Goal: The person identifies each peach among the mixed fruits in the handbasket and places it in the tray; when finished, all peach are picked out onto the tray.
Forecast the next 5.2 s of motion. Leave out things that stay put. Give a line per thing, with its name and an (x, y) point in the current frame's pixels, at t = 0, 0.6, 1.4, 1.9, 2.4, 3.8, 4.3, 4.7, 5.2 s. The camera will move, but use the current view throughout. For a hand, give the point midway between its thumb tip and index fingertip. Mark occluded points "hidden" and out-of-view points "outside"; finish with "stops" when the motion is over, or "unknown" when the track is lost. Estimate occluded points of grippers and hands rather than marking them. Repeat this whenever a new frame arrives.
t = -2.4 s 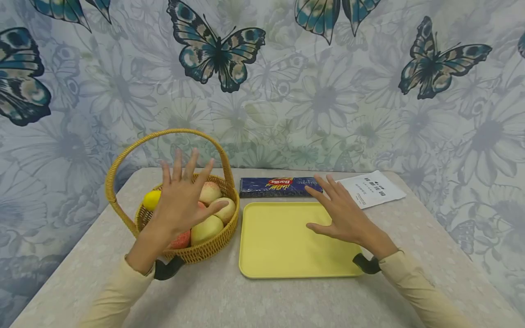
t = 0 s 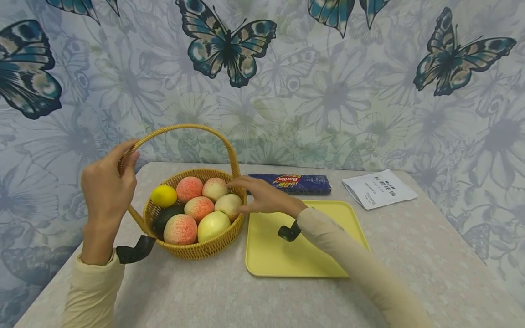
pale peach with pink blush: (228, 207) (228, 207) (227, 206) (227, 206) (227, 206) (223, 198) (224, 197) stops
right hand: (224, 198) (219, 200) (216, 203) (216, 207) (216, 212) (213, 197) (213, 194) (213, 195) (207, 196)

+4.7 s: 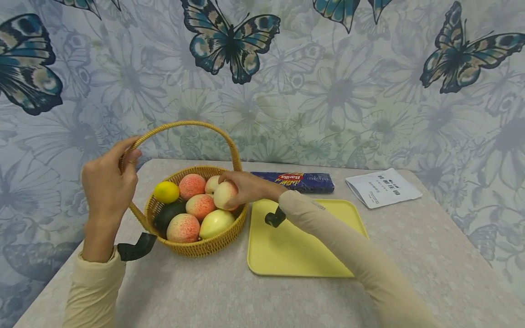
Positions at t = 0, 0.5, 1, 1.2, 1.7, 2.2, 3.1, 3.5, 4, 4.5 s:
pale peach with pink blush: (227, 195) (223, 194) (227, 190) (230, 189) (237, 191) (248, 194) (267, 205) (270, 210) stops
right hand: (215, 195) (209, 196) (212, 189) (218, 186) (224, 189) (238, 190) (258, 203) (260, 207) stops

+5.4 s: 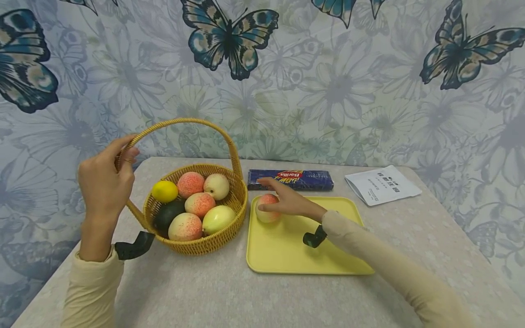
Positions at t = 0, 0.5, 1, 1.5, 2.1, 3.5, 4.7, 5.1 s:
right hand: (252, 192) (236, 180) (214, 183) (200, 192) (197, 187) (186, 195) (190, 196) (190, 197)

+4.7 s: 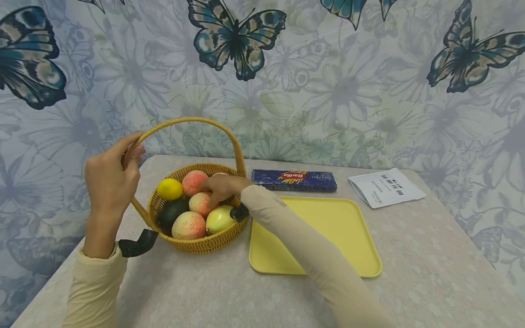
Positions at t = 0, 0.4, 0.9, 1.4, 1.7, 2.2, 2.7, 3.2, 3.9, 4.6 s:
red-pink peach: (203, 204) (203, 204) (202, 203) (202, 200) (204, 198) (210, 195) (218, 193) (223, 193) (234, 196) (241, 192)
right hand: (195, 199) (195, 200) (195, 200) (195, 195) (197, 190) (203, 187) (208, 184) (212, 187) (222, 192) (232, 188)

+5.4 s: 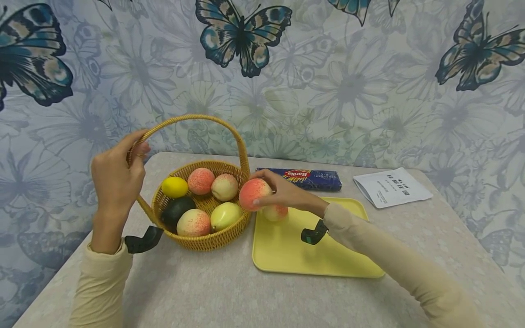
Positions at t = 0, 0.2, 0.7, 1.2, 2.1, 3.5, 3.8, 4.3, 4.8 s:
red-pink peach: (255, 194) (261, 195) (272, 193) (275, 197) (290, 201) (309, 208) stops
right hand: (244, 190) (249, 189) (260, 188) (265, 192) (280, 194) (301, 204) stops

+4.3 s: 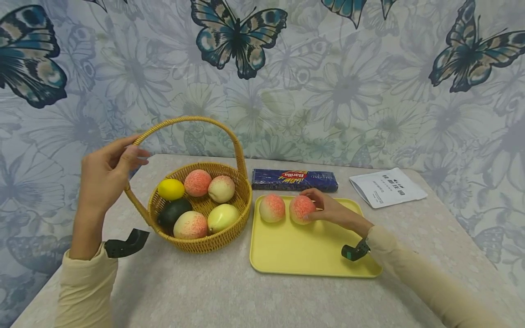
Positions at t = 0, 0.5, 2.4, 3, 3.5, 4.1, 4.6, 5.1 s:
right hand: (295, 206) (297, 206) (254, 180) (223, 180) (209, 181) (206, 176) stops

